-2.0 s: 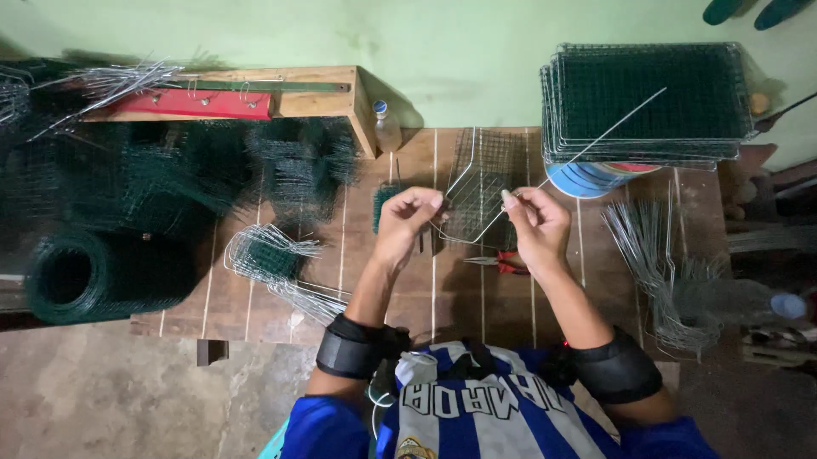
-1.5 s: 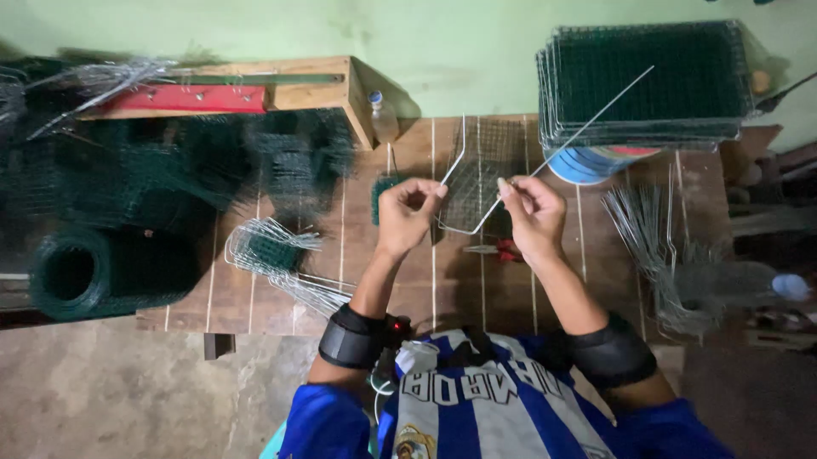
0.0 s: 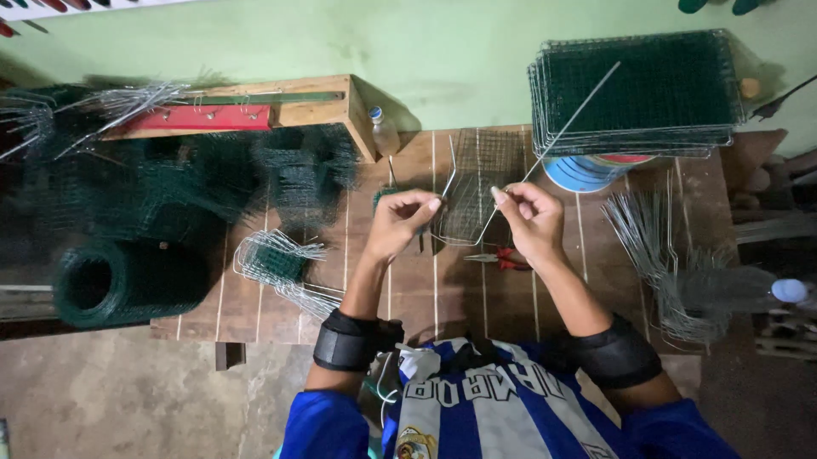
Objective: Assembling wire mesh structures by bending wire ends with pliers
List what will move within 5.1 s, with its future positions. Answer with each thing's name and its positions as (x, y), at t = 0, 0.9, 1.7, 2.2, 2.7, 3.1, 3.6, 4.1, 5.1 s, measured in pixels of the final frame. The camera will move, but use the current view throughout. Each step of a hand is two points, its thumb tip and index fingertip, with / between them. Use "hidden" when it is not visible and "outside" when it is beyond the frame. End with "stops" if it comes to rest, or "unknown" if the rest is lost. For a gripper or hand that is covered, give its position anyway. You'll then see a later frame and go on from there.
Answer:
bent wire frame with small mesh piece: (467, 204) (464, 207) (464, 209) (464, 213) (461, 215) (459, 215) (460, 221) (463, 222) (467, 228)
left hand: (436, 205)/(441, 202) (440, 203)/(439, 200) (432, 201)/(436, 191) (439, 202)/(442, 201) (438, 197)/(432, 187) (427, 194)/(429, 195) (436, 201)/(439, 208) (442, 199)/(441, 198) (435, 203)/(437, 209)
right hand: (497, 195)/(500, 198) (492, 200)/(495, 202) (490, 204)/(493, 205) (490, 209)/(494, 209) (486, 210)/(489, 210) (485, 208)/(488, 209) (482, 219)/(485, 215) (493, 205)/(488, 204) (497, 201)/(491, 205)

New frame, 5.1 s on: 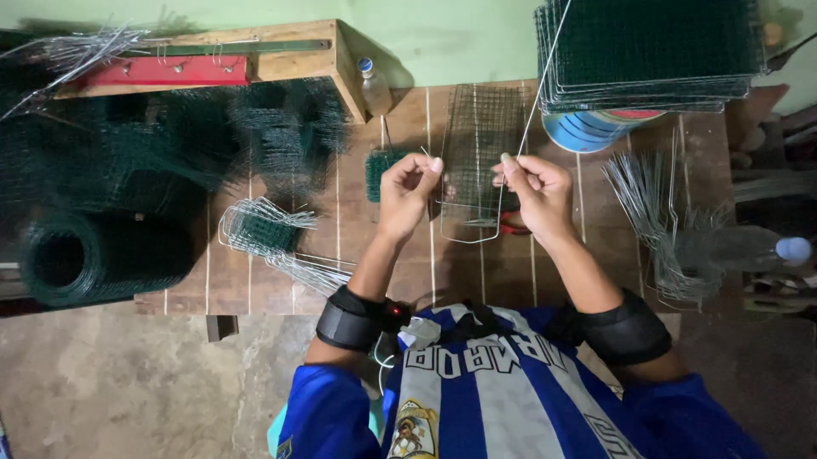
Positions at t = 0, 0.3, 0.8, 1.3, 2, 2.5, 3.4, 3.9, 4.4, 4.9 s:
bent wire frame with small mesh piece: (472, 191) (479, 192) (483, 193) (480, 187) (467, 188) (471, 187) (437, 154) (423, 139) (409, 131) (406, 131)
red-handled long-nose pliers: (506, 223) (506, 223) (506, 223) (506, 223) (506, 223) (506, 223) (500, 227) (501, 223) (490, 206) (468, 189)
left hand: (438, 165)/(439, 172) (441, 162)/(441, 170) (456, 180)/(452, 171) (449, 170)/(447, 167) (442, 166)/(438, 174) (451, 197)/(450, 174) (434, 201)/(428, 160) (424, 186)/(414, 150) (418, 178)/(403, 143) (415, 177)/(397, 143)
right hand: (505, 162)/(497, 167) (517, 157)/(508, 159) (520, 158)/(510, 164) (524, 157)/(511, 162) (491, 174)/(486, 172) (499, 164)/(499, 156) (499, 247)/(505, 223) (504, 239)/(509, 226) (501, 219)/(503, 209) (461, 211)/(486, 200)

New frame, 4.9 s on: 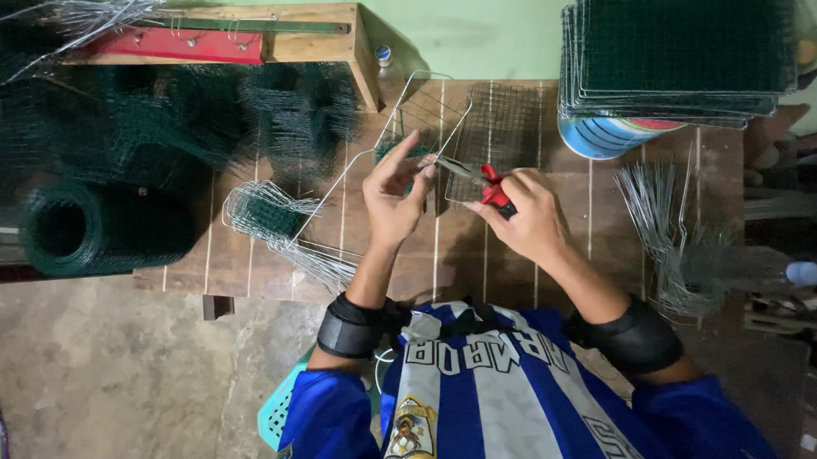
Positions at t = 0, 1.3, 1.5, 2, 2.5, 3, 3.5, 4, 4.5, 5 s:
bent wire frame with small mesh piece: (424, 121) (434, 124) (437, 121) (443, 120) (439, 118) (445, 125) (446, 127) (455, 129) (470, 129) (483, 135)
red-handled long-nose pliers: (486, 185) (489, 193) (495, 190) (500, 191) (498, 198) (498, 205) (500, 204) (541, 145) (534, 141) (541, 140)
left hand: (429, 169)/(414, 133) (432, 173)/(428, 138) (441, 176)/(428, 135) (444, 179)/(433, 135) (445, 176)/(435, 134) (448, 185)/(434, 138) (446, 184)/(433, 137) (452, 172)/(442, 145) (467, 176)/(461, 139) (481, 179)/(479, 148)
right hand: (475, 207)/(500, 197) (477, 211)/(496, 207) (482, 214)/(502, 207) (487, 212)/(514, 206) (486, 216)/(513, 214) (492, 223)/(510, 221) (494, 225)/(504, 215) (503, 179)/(526, 188) (482, 181)/(514, 183) (493, 162)/(517, 178)

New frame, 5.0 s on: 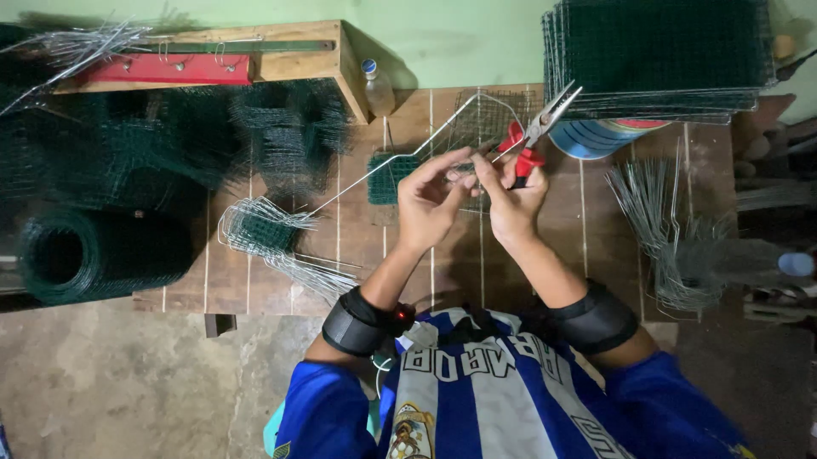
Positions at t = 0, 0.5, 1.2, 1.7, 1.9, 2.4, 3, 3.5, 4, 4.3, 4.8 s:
bent wire frame with small mesh piece: (470, 138) (427, 120) (417, 122) (418, 124) (422, 139) (438, 127) (459, 140) (453, 140) (438, 129) stops
red-handled long-nose pliers: (527, 140) (489, 169) (474, 179) (474, 182) (473, 185) (488, 179) (497, 182) (492, 188) (487, 181) stops
left hand: (470, 181)/(467, 151) (434, 159)/(423, 125) (428, 155)/(418, 128) (428, 157)/(421, 132) (423, 167)/(432, 140) (441, 170)/(430, 132) (450, 193)/(449, 150) (451, 192)/(447, 149) (441, 172)/(431, 138) stops
right hand: (482, 164)/(506, 179) (492, 183)/(486, 192) (476, 195)/(473, 192) (470, 195)/(473, 200) (469, 196)/(474, 210) (474, 205)/(492, 187) (480, 208)/(502, 180) (479, 214)/(491, 185) (475, 203)/(493, 192) (473, 202)/(489, 194) (473, 202)/(487, 197)

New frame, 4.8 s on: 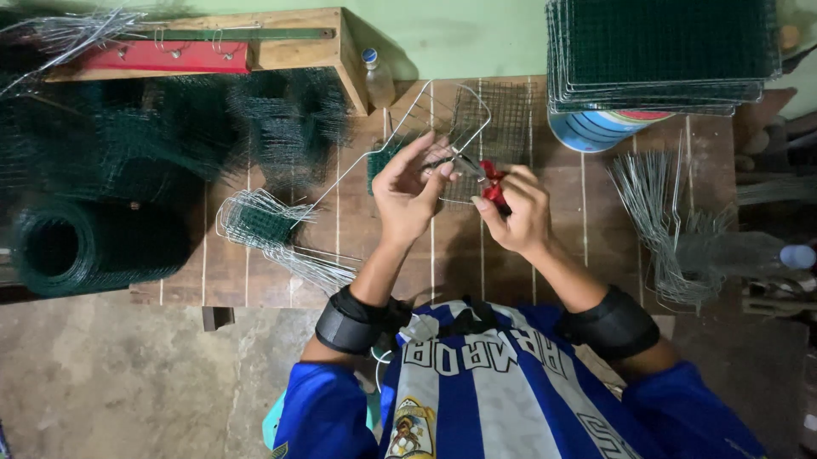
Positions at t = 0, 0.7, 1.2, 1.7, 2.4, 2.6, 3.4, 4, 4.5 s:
bent wire frame with small mesh piece: (438, 125) (440, 127) (462, 131) (477, 153) (447, 131) (458, 145) (475, 191) (471, 165) (475, 163)
red-handled long-nose pliers: (486, 179) (481, 181) (501, 183) (506, 189) (512, 178) (544, 150) (507, 156) (531, 138) (536, 142)
left hand: (446, 168)/(433, 134) (446, 162)/(438, 133) (451, 184)/(447, 137) (456, 199)/(466, 152) (443, 173)/(429, 140) (446, 183)/(422, 140) (450, 214)/(445, 149) (488, 185)/(481, 155) (491, 185)/(482, 159)
right hand: (475, 198)/(489, 193) (477, 196)/(481, 195) (489, 208)/(502, 182) (490, 204)/(513, 184) (488, 212)/(505, 185) (528, 159)/(528, 158) (489, 187)/(497, 174) (501, 158)/(505, 151) (510, 159)/(511, 160)

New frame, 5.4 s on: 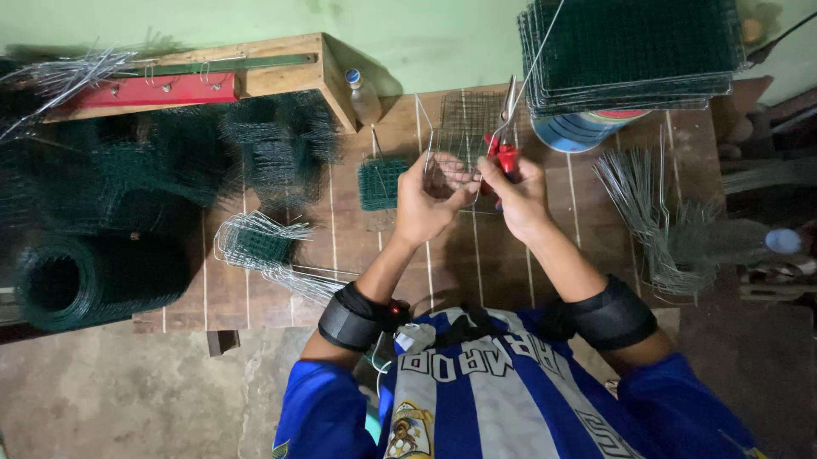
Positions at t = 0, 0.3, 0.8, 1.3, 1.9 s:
left hand: (475, 186)/(460, 164) (470, 185)/(456, 164) (467, 186)/(457, 167) (443, 167)/(450, 164) (450, 175)/(455, 167)
right hand: (484, 165)/(486, 166) (478, 163)/(478, 154) (480, 160)/(477, 164) (498, 152)/(485, 152) (475, 159)/(475, 158)

